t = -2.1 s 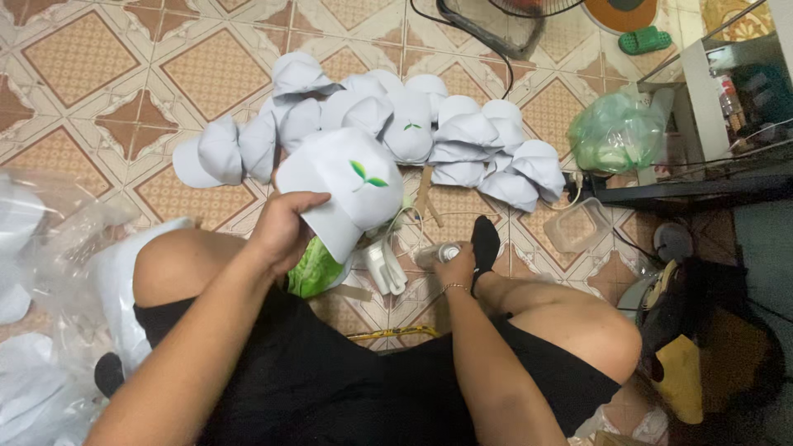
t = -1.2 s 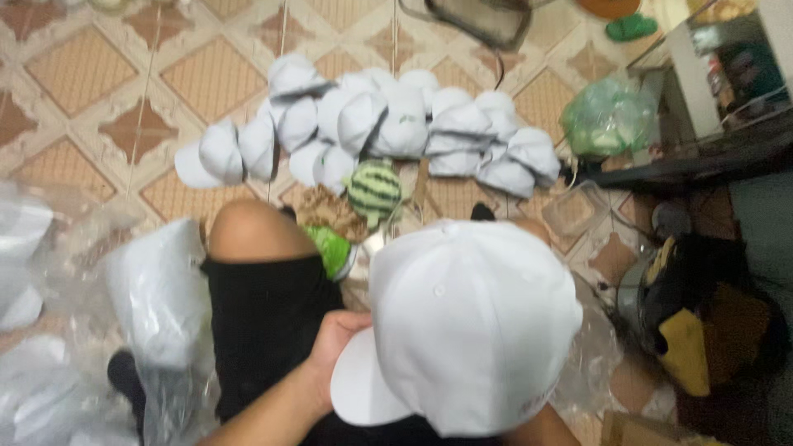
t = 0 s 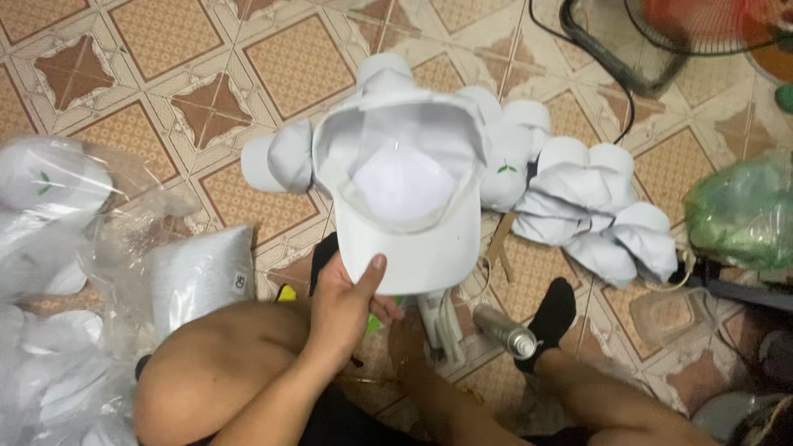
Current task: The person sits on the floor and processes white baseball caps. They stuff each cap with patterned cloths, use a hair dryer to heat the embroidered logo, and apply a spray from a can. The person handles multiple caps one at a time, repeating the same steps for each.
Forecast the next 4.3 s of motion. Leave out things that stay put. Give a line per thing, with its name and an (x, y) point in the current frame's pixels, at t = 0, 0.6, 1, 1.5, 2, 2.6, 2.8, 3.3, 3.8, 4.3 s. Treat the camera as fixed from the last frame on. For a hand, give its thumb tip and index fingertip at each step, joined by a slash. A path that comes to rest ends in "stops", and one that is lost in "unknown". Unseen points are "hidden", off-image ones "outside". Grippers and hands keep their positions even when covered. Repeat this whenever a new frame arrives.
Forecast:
white cap with green leaf logo: (401, 192) (461, 197) (459, 381) outside outside outside outside outside outside outside
brown cardboard strip: (414, 367) (420, 356) outside outside outside outside outside outside outside outside
left hand: (381, 258)/(383, 262) (423, 287)/(424, 281) outside outside outside outside outside outside outside outside
right hand: (374, 311)/(377, 303) (417, 374)/(418, 346) outside outside outside outside outside outside outside/(408, 440) outside

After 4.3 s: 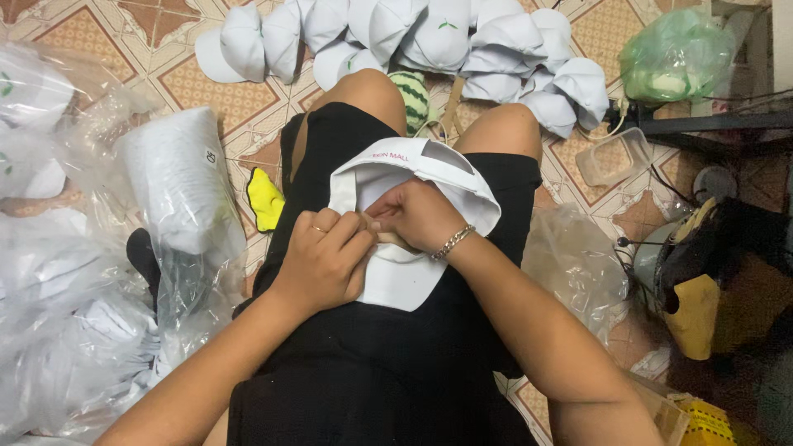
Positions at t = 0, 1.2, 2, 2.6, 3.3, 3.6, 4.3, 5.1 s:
white cap with green leaf logo: (409, 223) (425, 205) (421, 213) (420, 216) (420, 219) (410, 230) (412, 239) (392, 222)
brown cardboard strip: (389, 238) hidden (416, 233) (405, 237) (410, 238) (413, 239) (421, 243) hidden
left hand: (371, 244)/(369, 239) (383, 220)/(342, 179) (391, 226)/(335, 164) (385, 220)/(334, 163) (371, 192)/(372, 154) (347, 211)/(379, 186) (387, 244)/(388, 238) (427, 243)/(420, 244)
right hand: (374, 224)/(370, 215) (404, 249)/(402, 209) (416, 243)/(431, 208) (416, 246)/(413, 216) (473, 216)/(489, 197) (486, 236)/(469, 215) (455, 273)/(440, 234) (387, 295)/(402, 274)

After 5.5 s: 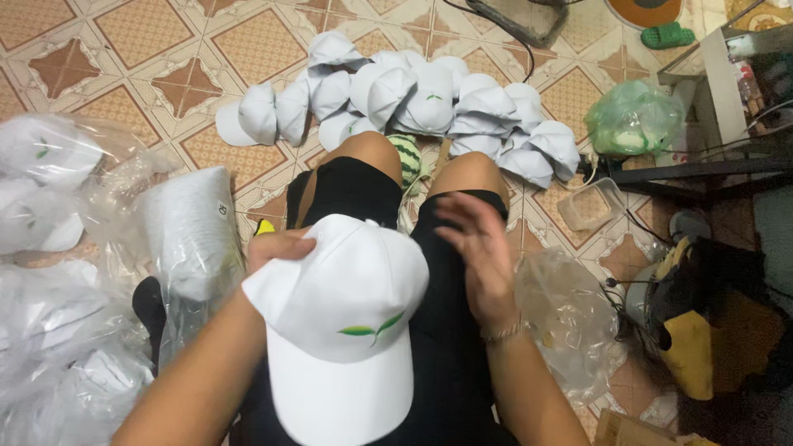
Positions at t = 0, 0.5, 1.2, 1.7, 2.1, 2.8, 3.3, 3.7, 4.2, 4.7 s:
white cap with green leaf logo: (343, 325) (381, 319) (409, 267) (396, 263) (481, 228) (580, 108) (544, 121) stops
white cap with green leaf logo: hidden hidden hidden hidden hidden (354, 226) (354, 226) (354, 226) (354, 226) (339, 217)
green patterned cloth: hidden hidden hidden hidden (345, 211) (345, 211) (345, 211) (330, 201) (291, 162) (248, 142)
left hand: (302, 239)/(355, 248) (271, 234)/(373, 240) (290, 243)/(383, 242) (286, 218)/(371, 221) (347, 184)/(402, 200) (301, 158)/(293, 140) (296, 165)/(282, 155) (351, 221)/(356, 186) (274, 151)/(260, 132) (332, 241)/(345, 211)
right hand: (469, 244)/(459, 203) (465, 287)/(426, 259) (487, 226)/(437, 221) (516, 244)/(453, 233) (580, 223)/(532, 196) (614, 123)/(597, 111) (543, 158)/(535, 161) (606, 146)/(604, 140) (464, 183)/(466, 174) (454, 179)/(457, 172)

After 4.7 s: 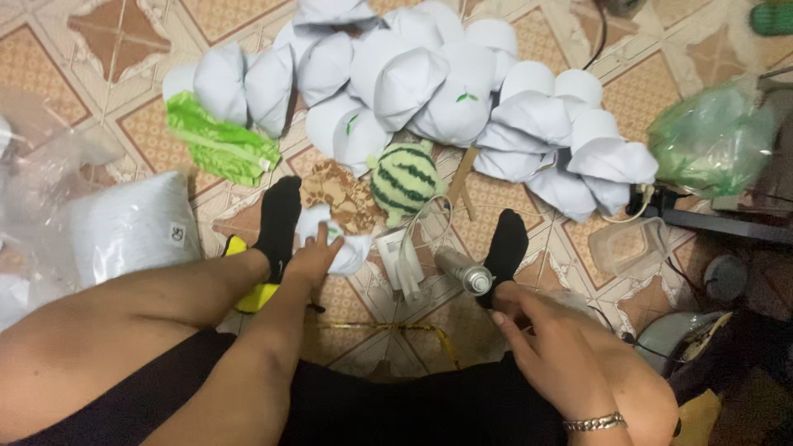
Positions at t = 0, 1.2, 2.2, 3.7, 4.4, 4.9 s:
white cap with green leaf logo: (332, 242) (425, 428) (272, 88) outside outside outside
watermelon-striped plush toy: (405, 177) (405, 177) (395, 187) (431, 383) (435, 401) (457, 384)
left hand: (321, 277)/(340, 236) (418, 440)/(402, 384) (268, 166)/(279, 162) outside outside outside
right hand: (497, 316)/(501, 291) outside (402, 178)/(393, 174) outside outside outside

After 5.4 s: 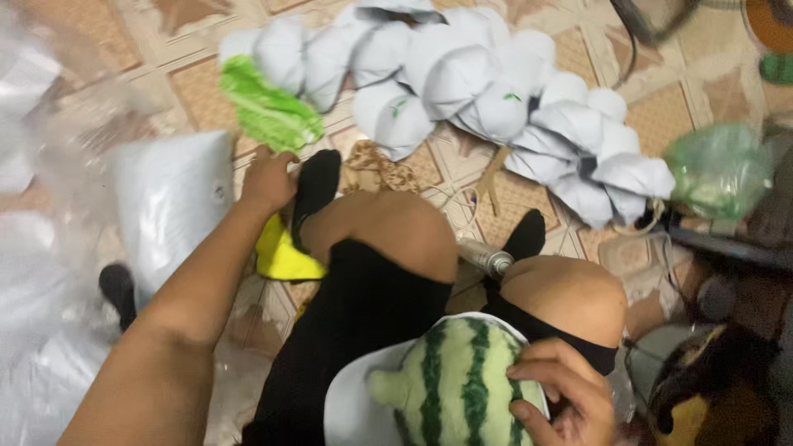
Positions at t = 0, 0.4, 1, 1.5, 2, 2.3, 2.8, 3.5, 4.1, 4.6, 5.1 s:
white cap with green leaf logo: (384, 390) (449, 332) (449, 328) outside (384, 404) (416, 416) (399, 418) (377, 421) (383, 404) (385, 406) (377, 436)
green patterned cloth: (269, 105) (277, 111) (353, 135) (410, 298) outside outside outside (423, 433) (479, 360) (475, 346) (470, 390)
brown patterned cloth: (378, 171) (378, 171) (378, 171) (503, 309) (492, 393) outside outside outside (491, 396) (492, 392) (480, 444)
watermelon-striped plush toy: (465, 384) (488, 342) (496, 342) outside (407, 386) (493, 411) hidden hidden hidden hidden hidden
left hand: (295, 175)/(296, 162) (306, 160)/(301, 155) (388, 155)/(385, 141) (438, 390)/(456, 355) (357, 417)/(329, 378) (380, 431)/(369, 375) (370, 419)/(371, 380) (369, 409)/(371, 378) (369, 420)/(367, 435) (368, 430)/(367, 437) (405, 386)/(401, 359)
right hand: (515, 398)/(520, 377) (541, 384)/(530, 359) (544, 359)/(538, 351) outside/(567, 393) outside outside outside outside/(372, 428) (419, 427)/(394, 390) (401, 410)/(395, 396) outside/(413, 410)

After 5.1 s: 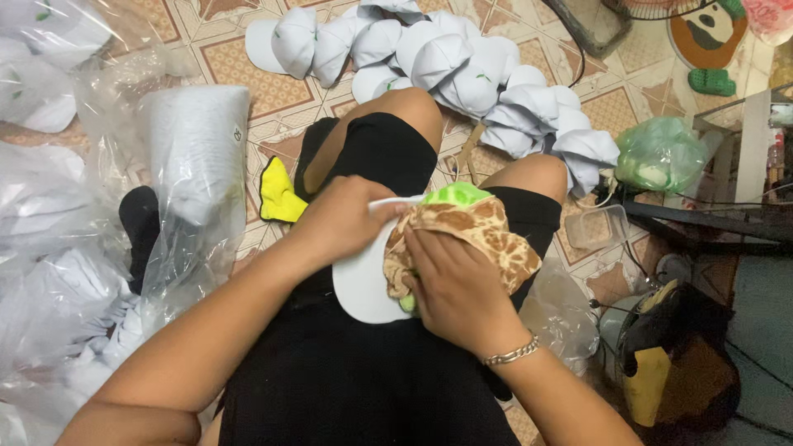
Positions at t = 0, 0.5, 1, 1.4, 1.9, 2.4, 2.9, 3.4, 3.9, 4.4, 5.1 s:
white cap with green leaf logo: (382, 263) (397, 264) (394, 253) (389, 261) (399, 247) (398, 255) (401, 254) (408, 261) (413, 252) (471, 268) (407, 236)
green patterned cloth: (455, 196) (451, 195) (453, 186) (452, 195) (446, 229) (452, 202) (435, 234) (438, 230) (427, 212) (429, 219) (432, 231)
brown patterned cloth: (465, 242) (479, 231) (470, 239) (453, 242) (457, 261) (450, 261) (409, 252) (422, 259) hidden hidden (397, 247)
watermelon-striped plush toy: hidden hidden hidden hidden (469, 216) (474, 200) (466, 234) (472, 226) (471, 221) (468, 232) (464, 246)
left hand: (405, 208)/(400, 202) (399, 216)/(400, 217) (385, 277)/(373, 239) (388, 286)/(389, 283) (376, 296)/(379, 302) (394, 286)/(397, 293) (382, 310)/(387, 312) (389, 260)/(388, 226) (401, 263)/(410, 218) (482, 356)/(551, 321) (379, 263)/(371, 287)
right hand: (410, 275)/(412, 229) (401, 256)/(400, 239) (454, 309)/(462, 298) (434, 298)/(419, 279) (394, 275)/(402, 281) (465, 286)/(474, 261) (406, 289)/(402, 295) (437, 283)/(439, 262) (409, 268)/(401, 256) (442, 295)/(447, 280) (386, 275)/(387, 273)

